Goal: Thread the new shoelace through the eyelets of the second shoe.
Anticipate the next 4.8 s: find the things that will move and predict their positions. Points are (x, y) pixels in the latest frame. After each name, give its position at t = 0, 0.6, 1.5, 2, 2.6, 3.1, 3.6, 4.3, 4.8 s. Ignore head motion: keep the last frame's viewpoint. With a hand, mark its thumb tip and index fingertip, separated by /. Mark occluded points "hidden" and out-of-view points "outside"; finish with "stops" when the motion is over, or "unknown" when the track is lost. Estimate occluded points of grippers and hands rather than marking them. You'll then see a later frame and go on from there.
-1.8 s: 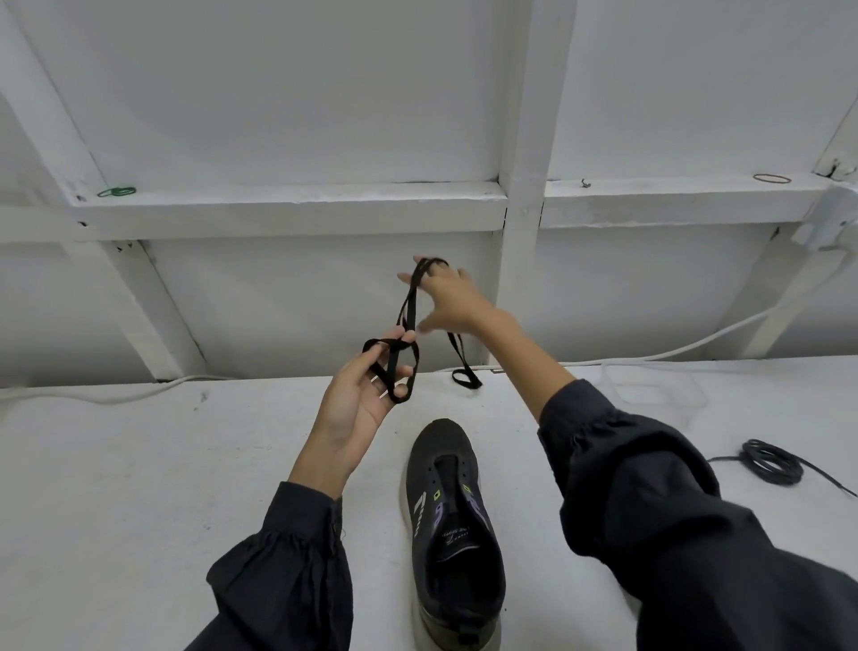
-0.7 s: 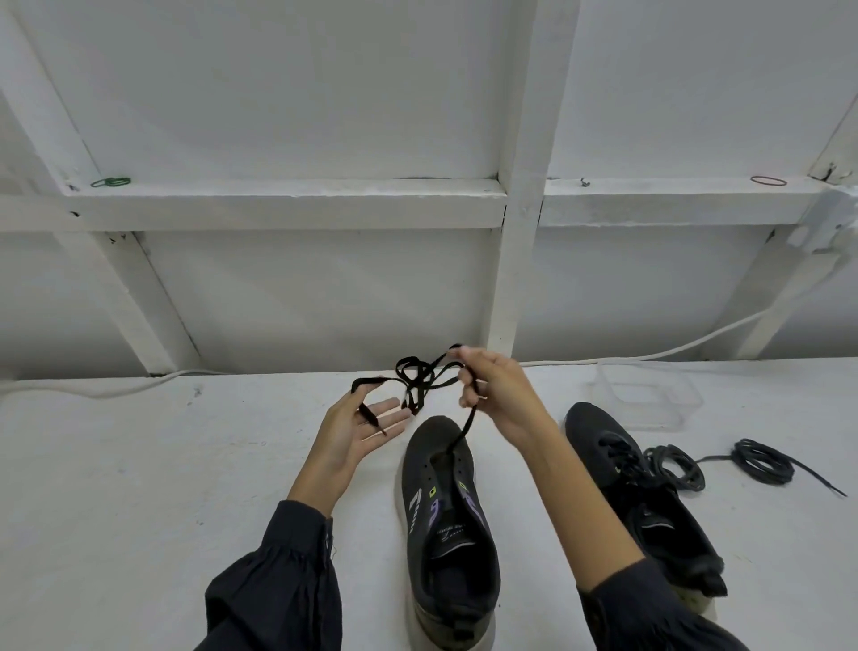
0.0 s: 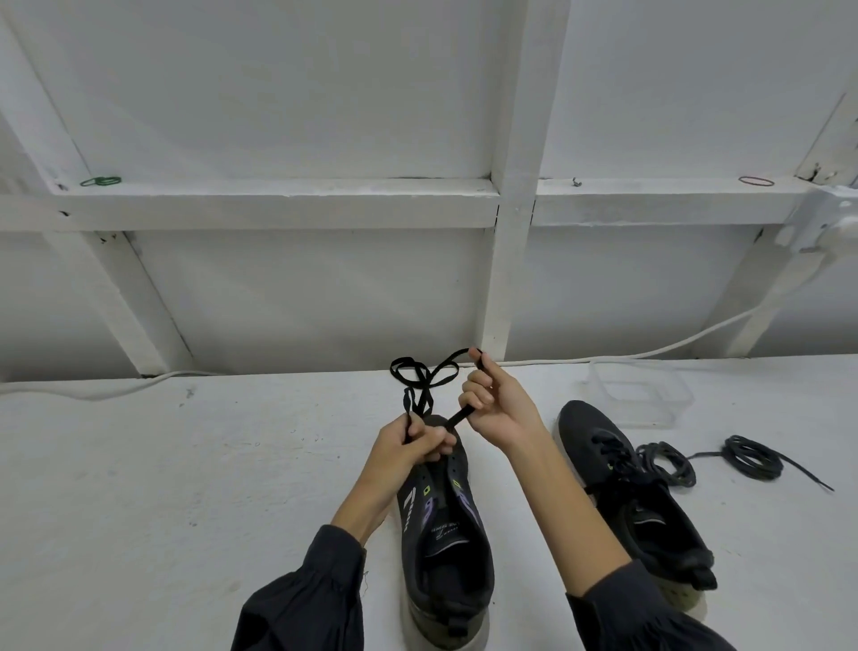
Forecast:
left hand: (442, 432)/(418, 433) (431, 434)/(411, 439) (441, 452)/(420, 462) (447, 461)/(451, 455) (453, 462)/(453, 456) (445, 458)/(440, 451) (448, 455)/(440, 458) (430, 431)/(433, 448) (405, 433)/(417, 421)
right hand: (476, 357)/(468, 355) (439, 437)/(431, 427) (462, 451)/(458, 450) (461, 453)/(460, 458) (461, 459)/(461, 456) (440, 459)/(458, 459) (460, 455)/(458, 449) (432, 448)/(436, 448) (442, 459)/(427, 458)

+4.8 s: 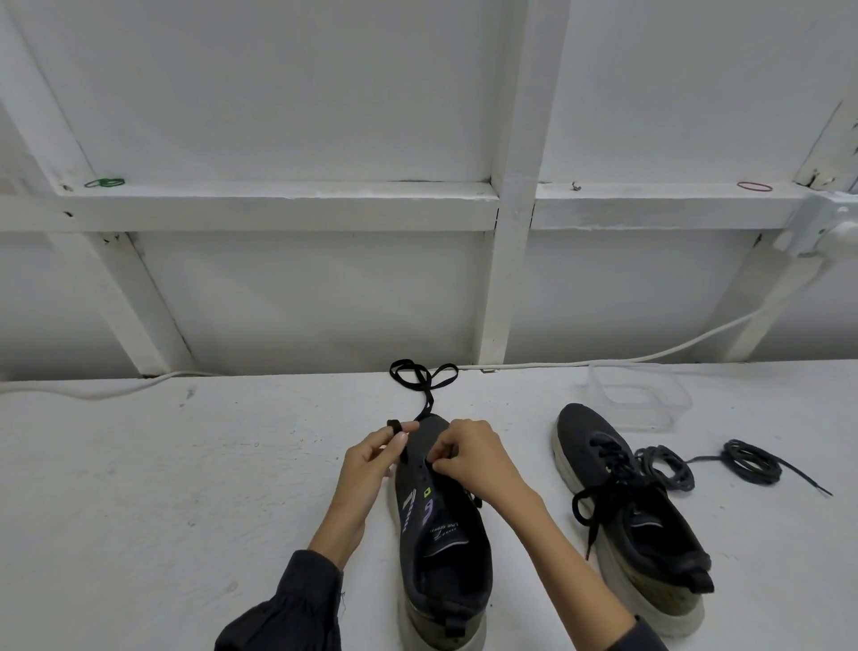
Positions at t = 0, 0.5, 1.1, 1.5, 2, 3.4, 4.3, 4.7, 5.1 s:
left hand: (404, 434)/(416, 422) (409, 465)/(406, 446) (408, 458)/(405, 452) (409, 464)/(407, 454) (406, 459)/(401, 455) (422, 465)/(410, 458) (418, 466)/(402, 452) (413, 463)/(379, 447) (432, 458)/(432, 456)
right hand: (440, 460)/(425, 459) (428, 468)/(423, 462) (420, 471)/(423, 464) (421, 472)/(420, 467) (420, 471)/(421, 466) (428, 465)/(423, 462) (431, 470)/(431, 467) (434, 457)/(437, 459) (433, 449)/(437, 449)

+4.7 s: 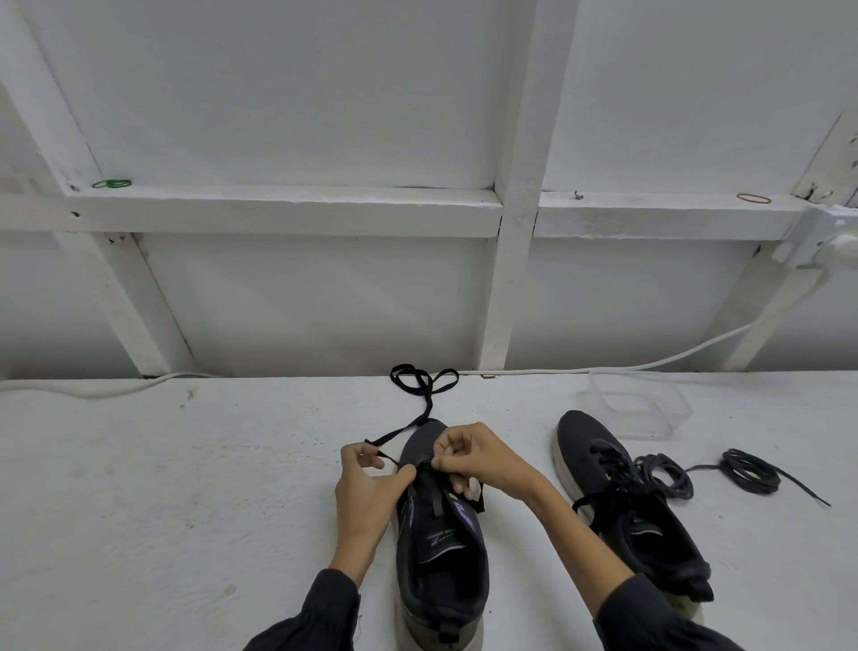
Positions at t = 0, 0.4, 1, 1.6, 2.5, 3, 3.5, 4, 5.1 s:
flat black shoelace: (426, 392) (426, 391) (427, 392) (427, 392) (426, 392) (432, 388) (415, 392) (435, 393) (466, 362)
left hand: (413, 468)/(379, 451) (433, 463)/(433, 461) (422, 447)/(421, 448) (433, 471)/(432, 454) (461, 464)/(457, 451) (459, 467)/(457, 457) (455, 449)/(433, 470) stops
right hand: (434, 462)/(438, 464) (434, 454)/(438, 454) (423, 454)/(420, 440) (435, 446)/(429, 446) (441, 417)/(436, 419) (445, 336)/(443, 334) (458, 438)/(467, 444) (471, 363)/(466, 345) (451, 285)/(456, 286)

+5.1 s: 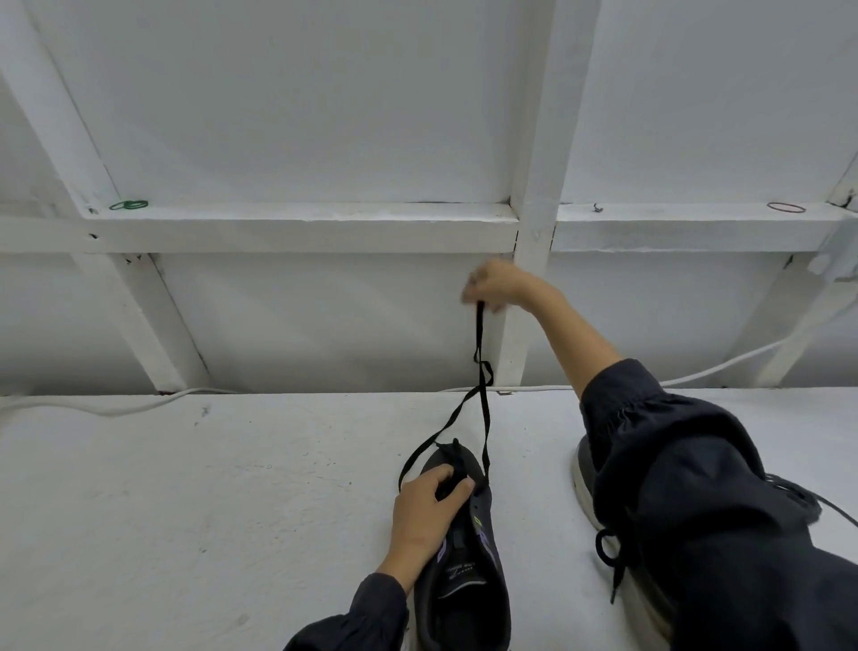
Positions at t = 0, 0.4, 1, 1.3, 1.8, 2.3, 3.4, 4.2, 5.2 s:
flat black shoelace: (481, 381) (463, 395) (435, 410) (434, 413) (453, 419) (462, 382) (457, 414) (447, 430) (453, 440)
left hand: (472, 476)/(448, 499) (471, 478)/(451, 499) (474, 474)/(463, 493) (474, 476)/(473, 465) (477, 483)/(470, 478) (478, 489)/(472, 488) (479, 489)/(471, 487) (479, 487)/(472, 488) (478, 492)/(464, 487)
right hand: (466, 302)/(471, 303) (468, 410)/(480, 402) (441, 408)/(459, 438) (438, 459)/(462, 468) (446, 412)/(465, 429) (464, 293)/(478, 304) (455, 379)/(460, 388) (488, 470)/(493, 480) (509, 440)/(507, 444)

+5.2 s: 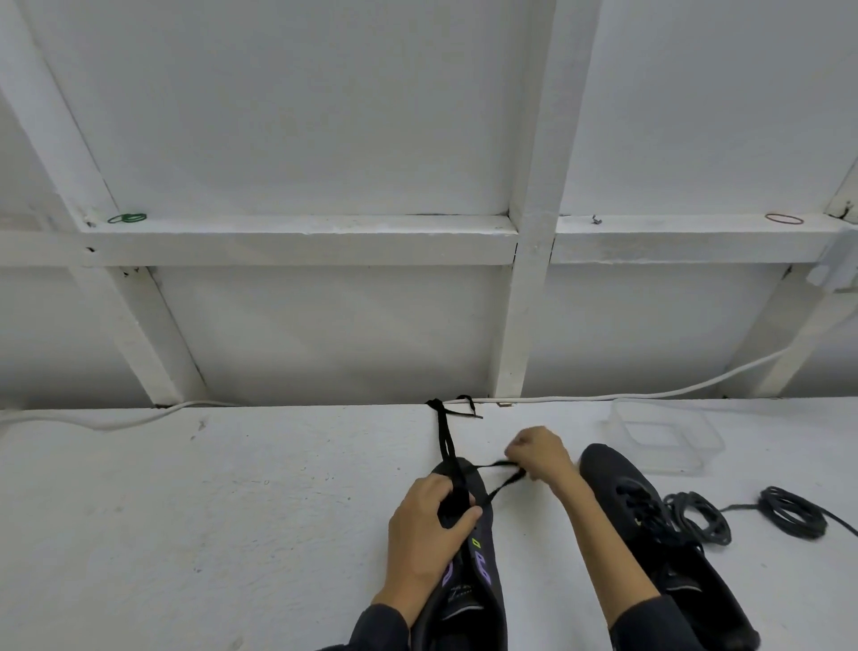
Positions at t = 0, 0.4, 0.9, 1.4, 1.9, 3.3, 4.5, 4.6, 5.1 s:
flat black shoelace: (453, 454) (447, 443) (456, 430) (459, 409) (464, 414) (457, 506) stops
left hand: (479, 508)/(465, 503) (481, 508)/(464, 494) (485, 513)/(453, 465) (483, 513)/(453, 469) (494, 471)/(490, 452) (337, 502)/(349, 496) (397, 460)/(415, 456) (412, 471)/(417, 473) (404, 504)/(433, 504)
right hand: (510, 453)/(508, 457) (445, 466)/(452, 472) (452, 436)/(467, 440) (450, 342)/(459, 346) (454, 358)/(459, 346) (542, 501)/(538, 493) (497, 442)/(484, 444) (489, 468)/(482, 469) (486, 528)/(481, 528)

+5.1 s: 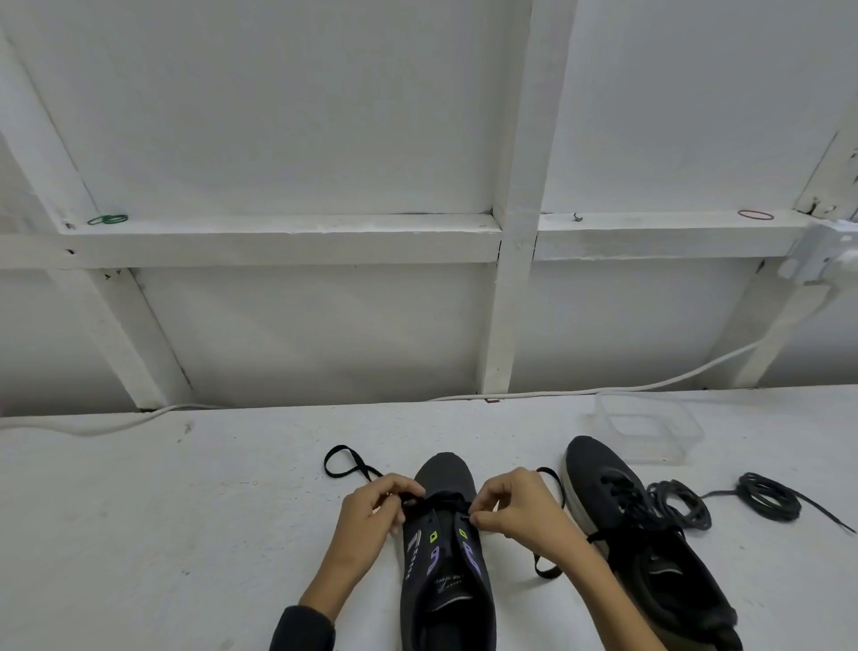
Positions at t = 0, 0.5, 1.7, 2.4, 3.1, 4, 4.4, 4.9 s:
left hand: (393, 500)/(422, 498) (403, 506)/(417, 502) (453, 523)/(457, 524) (421, 497)/(436, 507) (423, 524)/(426, 522) (441, 515)/(437, 514) (445, 518)/(443, 498) (437, 508)/(436, 512)
right hand: (474, 520)/(470, 521) (471, 504)/(469, 510) (446, 520)/(471, 508) (452, 510)/(434, 510) (443, 511)/(433, 508) (438, 516)/(432, 517) (440, 512)/(437, 517) (445, 478)/(447, 496)

